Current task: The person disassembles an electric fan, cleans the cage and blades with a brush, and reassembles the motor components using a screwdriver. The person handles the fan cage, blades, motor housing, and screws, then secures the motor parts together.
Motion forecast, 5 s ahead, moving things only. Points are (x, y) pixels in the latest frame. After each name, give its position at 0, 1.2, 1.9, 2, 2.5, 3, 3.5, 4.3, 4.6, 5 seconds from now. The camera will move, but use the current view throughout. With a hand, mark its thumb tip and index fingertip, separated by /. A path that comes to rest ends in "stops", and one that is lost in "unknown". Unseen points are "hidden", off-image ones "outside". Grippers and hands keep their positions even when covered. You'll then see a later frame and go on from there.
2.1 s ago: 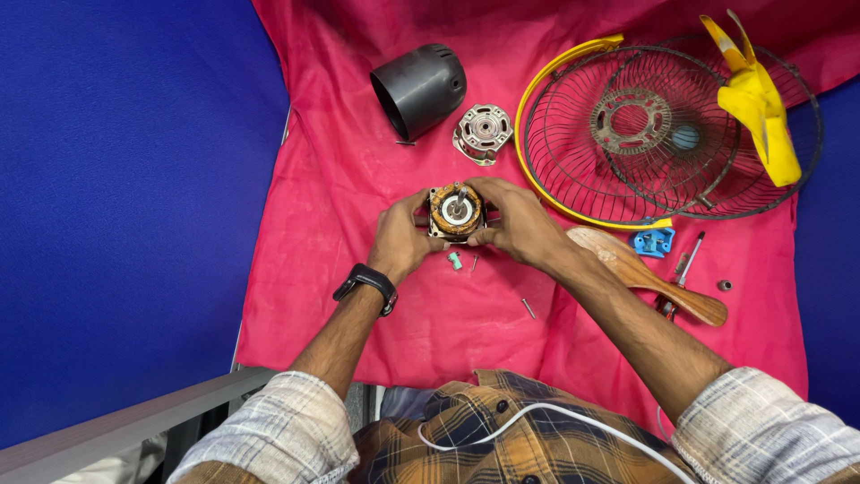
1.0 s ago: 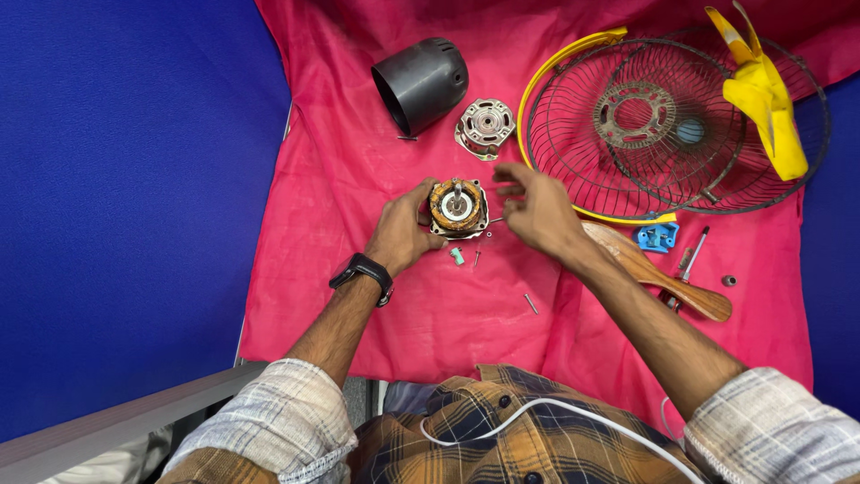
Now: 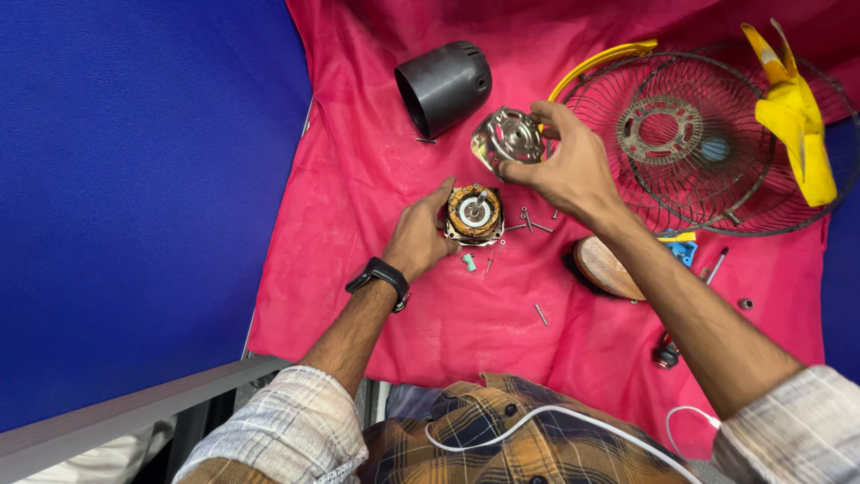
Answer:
fan motor body with copper windings and shaft: (474, 214) (468, 228) stops
silver motor end cap: (509, 140) (482, 194) (483, 199) (483, 207) stops
left hand: (458, 247)/(448, 175) (458, 243)/(446, 191) (461, 244)/(447, 192) (465, 244)/(454, 195) (461, 242)/(456, 196) (460, 240)/(452, 192) stops
right hand: (503, 171)/(536, 106) (492, 233)/(492, 155) (490, 244)/(490, 177) (486, 249)/(494, 172) (474, 248)/(495, 172) (478, 249)/(494, 173) (480, 243)/(504, 168) (460, 245)/(513, 198) (479, 249)/(500, 174) (472, 249)/(513, 182)

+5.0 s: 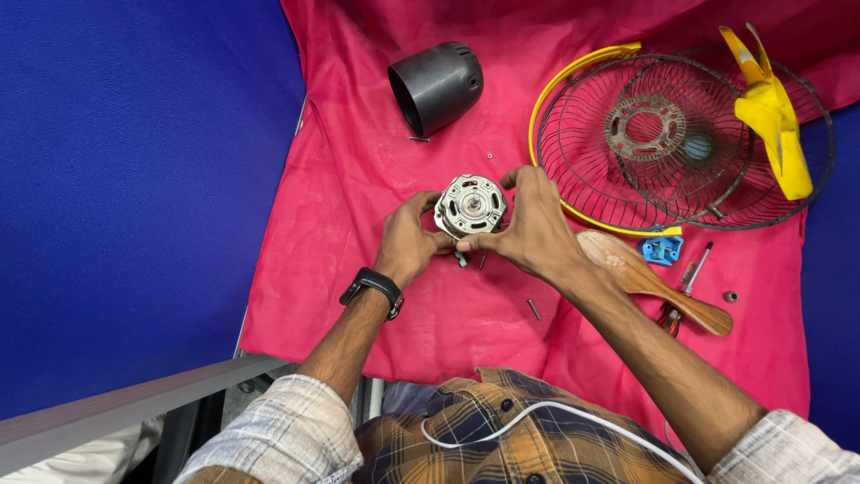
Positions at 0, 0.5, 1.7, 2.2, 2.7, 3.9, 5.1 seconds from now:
fan motor body with copper windings and shaft: (457, 226) (460, 226) (463, 226) (464, 221) (481, 220) (475, 232) (474, 228)
silver motor end cap: (473, 204) (477, 204) (481, 208) (484, 206) (511, 223) (511, 232) (506, 230)
left hand: (454, 236)/(440, 193) (458, 237)/(437, 200) (457, 240)/(447, 188) (473, 242)/(458, 185) (485, 250)/(478, 210) (461, 268)/(457, 195) (472, 265)/(454, 194)
right hand: (465, 246)/(506, 180) (458, 245)/(506, 167) (487, 249)/(487, 173) (492, 246)/(483, 170) (515, 263)/(508, 191) (508, 270)/(509, 206) (508, 269)/(515, 214)

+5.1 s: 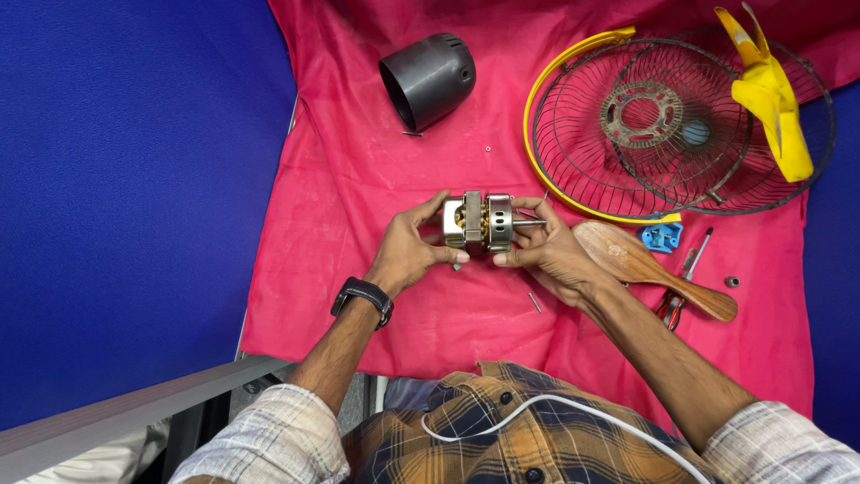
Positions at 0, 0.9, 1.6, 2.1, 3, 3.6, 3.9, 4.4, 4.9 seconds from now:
left hand: (466, 259)/(445, 188) (483, 266)/(478, 191) (485, 260)/(488, 189) (483, 263)/(489, 187) (479, 260)/(483, 188) (479, 259)/(489, 175) (484, 268)/(485, 163) (478, 257)/(467, 174) (477, 273)/(472, 194)
right hand: (502, 262)/(508, 205) (507, 275)/(501, 194) (511, 266)/(504, 187) (507, 274)/(503, 194) (501, 273)/(508, 184) (503, 267)/(509, 178) (499, 268)/(505, 182) (489, 264)/(498, 183) (484, 271)/(492, 188)

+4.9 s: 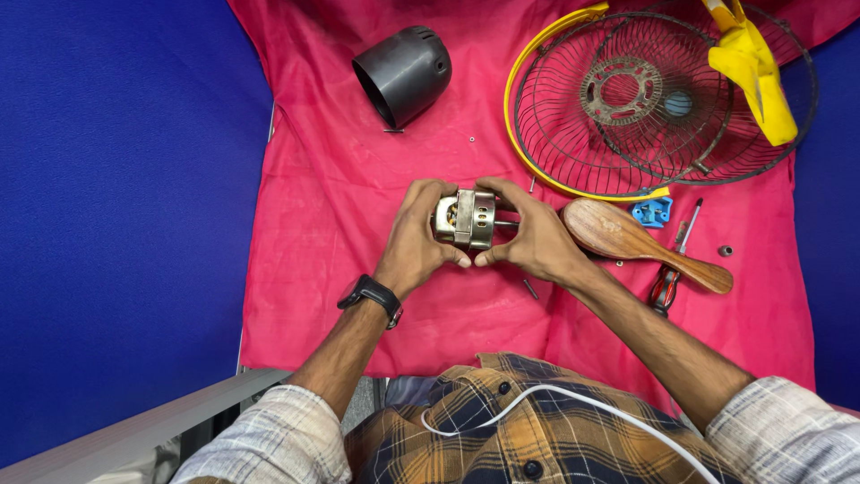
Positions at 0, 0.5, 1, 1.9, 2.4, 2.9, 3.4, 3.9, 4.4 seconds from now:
fan motor body with copper windings and shaft: (457, 218) (459, 223) (467, 225) (473, 212) (481, 205) (467, 205) (466, 210) (463, 215) (457, 204)
silver motor end cap: (482, 219) (484, 228) (492, 231) (500, 221) (509, 215) (496, 212) (494, 217) (490, 225) (485, 205)
left hand: (469, 268)/(457, 190) (466, 274)/(458, 194) (460, 262)/(467, 195) (477, 245)/(470, 179) (481, 251)/(481, 167) (471, 243)/(467, 159) (473, 245)/(473, 173) (472, 247)/(473, 174) (497, 234)/(431, 169)
right hand: (476, 266)/(477, 182) (469, 258)/(475, 184) (480, 260)/(482, 188) (486, 255)/(487, 181) (485, 248)/(496, 169) (482, 248)/(489, 165) (485, 253)/(486, 172) (480, 257)/(483, 176) (467, 249)/(516, 131)

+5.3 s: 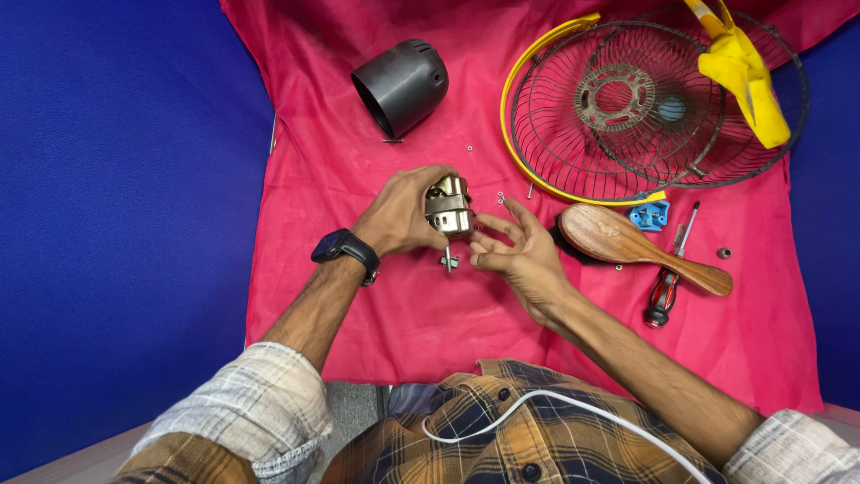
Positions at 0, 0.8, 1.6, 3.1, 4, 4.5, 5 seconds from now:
fan motor body with copper windings and shaft: (446, 199) (463, 205) (455, 198) (443, 192) stops
silver motor end cap: (451, 223) (441, 222) (434, 210) (420, 202) stops
long silver bolt: hidden hidden hidden (496, 223) (461, 209) (450, 211) (450, 213)
left hand: (446, 243)/(453, 180) (426, 230)/(479, 191) (438, 197)/(473, 160) (435, 242)/(414, 207) stops
right hand: (477, 259)/(508, 198) (436, 259)/(482, 198) (425, 231)/(476, 202) (501, 228)/(502, 210) (474, 209)/(469, 199) (454, 211)/(466, 198) (467, 212)/(476, 202)

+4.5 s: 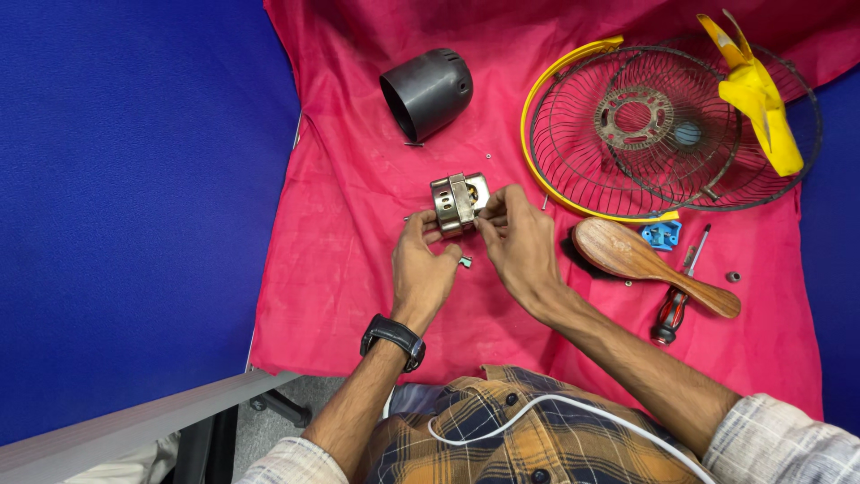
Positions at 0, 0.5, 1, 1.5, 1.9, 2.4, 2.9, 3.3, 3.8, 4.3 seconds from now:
red and black screwdriver: (684, 285) (684, 285) (684, 285) (684, 285) (684, 285) (684, 285) (684, 285) (684, 285) (682, 282) (687, 306)
small metal nut: hidden hidden (516, 203) (517, 202) (518, 201) (466, 243) (444, 226) (447, 226) stops
left hand: (454, 247)/(436, 213) (455, 248)/(436, 213) (451, 246)/(433, 211) (444, 245)/(434, 210) (448, 244)/(429, 209) (460, 247)/(456, 233) (443, 226)/(442, 227) (445, 227)/(442, 226) (449, 225)/(446, 223) (452, 225)/(447, 222)
right hand: (479, 220)/(492, 208) (492, 222)/(502, 213) (534, 214)/(537, 204) (512, 200)/(516, 204) (516, 199)/(516, 199) (470, 242)/(465, 251) (495, 230)/(488, 237) (545, 274)/(545, 287) (657, 305)/(691, 317) (674, 322)/(694, 359)

